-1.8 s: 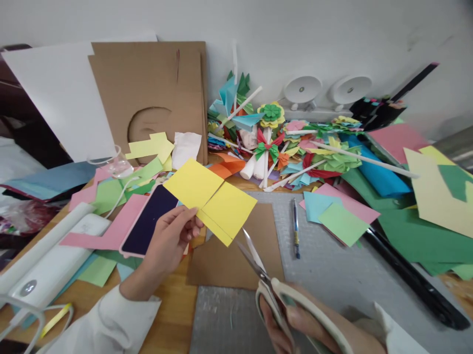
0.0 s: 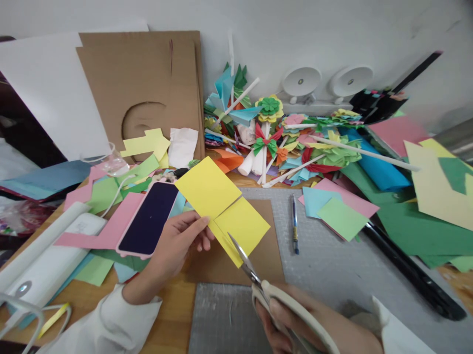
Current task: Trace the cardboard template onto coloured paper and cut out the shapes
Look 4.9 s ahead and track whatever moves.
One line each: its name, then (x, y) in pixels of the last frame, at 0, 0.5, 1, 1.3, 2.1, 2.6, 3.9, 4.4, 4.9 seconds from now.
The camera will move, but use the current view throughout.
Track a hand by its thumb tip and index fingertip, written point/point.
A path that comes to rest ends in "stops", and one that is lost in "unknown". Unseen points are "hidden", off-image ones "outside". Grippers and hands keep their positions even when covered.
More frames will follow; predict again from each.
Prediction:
white-handled scissors: (259, 284) (258, 284) (259, 279) (261, 278) (261, 282) (262, 283) (281, 284) (318, 262) (318, 264)
yellow paper with a narrow strip: (208, 191) (208, 190) (210, 195) (216, 198) (219, 200) (220, 200) (211, 194) (213, 200) (198, 190)
left hand: (213, 220)/(211, 233) (213, 220)/(210, 235) (213, 219)/(207, 241) (220, 225)/(213, 247) (218, 228)/(212, 250) (220, 231)/(216, 251) (203, 215)/(195, 234) (198, 224)/(185, 235) (183, 214)/(175, 226)
right hand: (268, 303)/(273, 322) (265, 322)/(278, 319) (266, 298)/(268, 311) (266, 293)/(267, 314) (267, 303)/(274, 319) (264, 304)/(274, 321) (281, 333)/(301, 341) (344, 283)/(332, 273) unknown

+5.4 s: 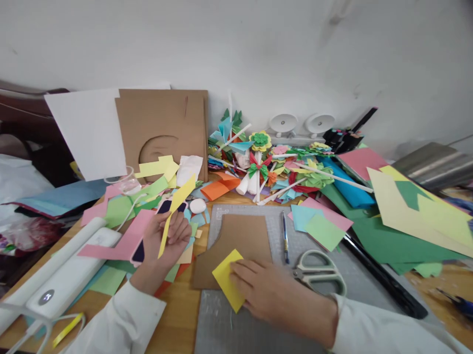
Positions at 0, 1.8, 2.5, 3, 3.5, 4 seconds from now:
yellow paper with a narrow strip: (181, 196) (233, 264) (235, 268) stops
small yellow paper square: (231, 278) (313, 259) (228, 217) stops
left hand: (175, 215)/(165, 231) (213, 281)/(211, 265) (208, 231)/(224, 221) (202, 233)/(222, 218) (202, 234)/(222, 218) (208, 229)/(223, 219)
right hand: (240, 300)/(230, 278) (337, 269)/(322, 263) (237, 228)/(228, 220) (239, 225)/(228, 219) (238, 226)/(227, 220) (234, 223)/(229, 218)

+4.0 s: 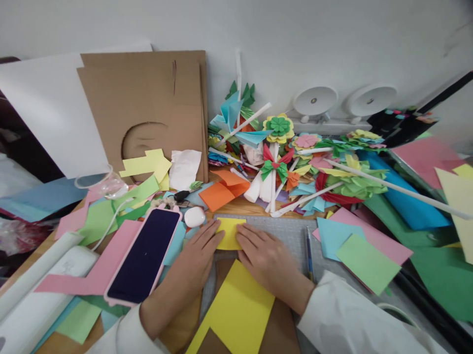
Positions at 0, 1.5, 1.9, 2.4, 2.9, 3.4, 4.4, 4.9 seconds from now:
yellow paper with a narrow strip: (240, 310) (240, 310) (240, 310) (240, 310) (240, 310) (240, 310) (240, 310) (236, 337)
small yellow paper square: (230, 233) (230, 227) (231, 231) (223, 248) (221, 251) (220, 250) (299, 249) (346, 248)
light green paper square: (368, 263) (364, 249) (288, 228) (231, 233) (230, 233) (231, 231) (355, 243) (373, 261)
small brown cardboard sheet: (278, 332) (278, 332) (278, 332) (278, 332) (278, 332) (278, 332) (278, 332) outside
left hand: (207, 250)/(226, 236) (214, 247)/(225, 234) (220, 257)/(226, 237) (217, 253)/(220, 226) (218, 253)/(218, 225) (220, 251)/(224, 236) (226, 270)/(233, 247) (235, 339)/(249, 302)
right hand: (241, 246)/(234, 237) (387, 272)/(380, 268) (334, 264)/(304, 239) (246, 256)/(230, 244) (243, 256)/(228, 244) (243, 256)/(228, 244) (404, 279)/(366, 254) outside/(367, 330)

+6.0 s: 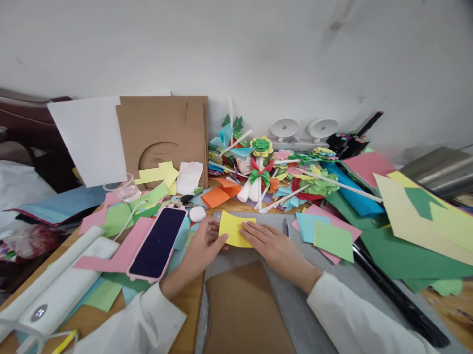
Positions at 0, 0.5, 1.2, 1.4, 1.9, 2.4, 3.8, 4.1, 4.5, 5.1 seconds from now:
yellow paper with a narrow strip: (236, 230) (235, 227) (232, 232) (232, 232) (231, 232) (231, 231) (229, 233) (229, 232) (229, 233) (218, 228)
left hand: (229, 236)/(224, 226) (222, 242)/(226, 226) (203, 239)/(225, 225) (205, 240)/(224, 228) (212, 240)/(226, 225) (213, 241)/(225, 227) (206, 237)/(224, 229) (206, 242)/(224, 227) (205, 237)/(222, 229) (211, 238)/(222, 238)
right hand: (264, 243)/(242, 233) (264, 237)/(239, 221) (262, 241)/(235, 229) (259, 240)/(235, 229) (257, 240)/(235, 229) (257, 240)/(235, 230) (249, 236)/(233, 228) (249, 235)/(231, 227) (248, 234)/(232, 228) (255, 216)/(245, 214)

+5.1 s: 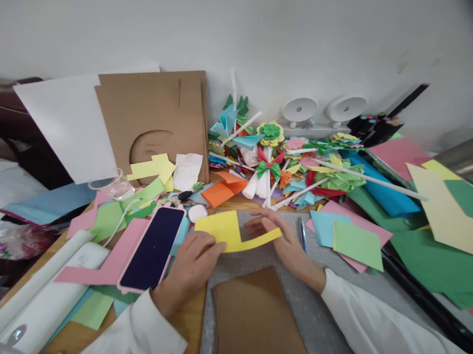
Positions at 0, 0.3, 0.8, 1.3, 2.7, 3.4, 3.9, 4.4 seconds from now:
yellow paper with a narrow strip: (220, 231) (228, 240) (233, 235) (236, 232) stops
blue pen: (302, 235) (302, 235) (302, 235) (302, 235) (302, 235) (302, 235) (302, 235) (293, 237)
left hand: (213, 247)/(226, 247) (224, 253)/(236, 254) (226, 252)/(237, 239) (227, 251)/(234, 234) (225, 248)/(229, 230) stops
right hand: (265, 219)/(252, 216) (253, 231)/(252, 225) (255, 244)/(238, 240) (255, 240)/(243, 235) (256, 241)/(244, 233) (257, 241)/(243, 234) (291, 238)/(273, 221) (300, 226)/(283, 216)

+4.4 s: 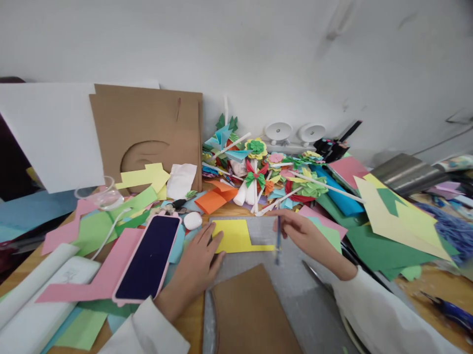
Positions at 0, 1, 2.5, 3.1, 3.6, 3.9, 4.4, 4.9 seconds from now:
blue pen: (279, 237) (262, 205) (261, 205) (260, 205) (261, 205) (261, 206) (263, 200) (369, 342)
left hand: (221, 251)/(223, 235) (221, 251)/(224, 233) (221, 251)/(225, 233) (221, 251)/(225, 233) (221, 250)/(226, 233) (222, 250)/(225, 233) (221, 250)/(222, 229) (222, 243)/(222, 225)
right hand: (285, 226)/(271, 219) (238, 204)/(248, 209) (243, 211)/(252, 212) (242, 212)/(252, 213) (242, 211)/(252, 213) (242, 211)/(251, 213) (244, 201)/(255, 205) (292, 288)/(282, 297)

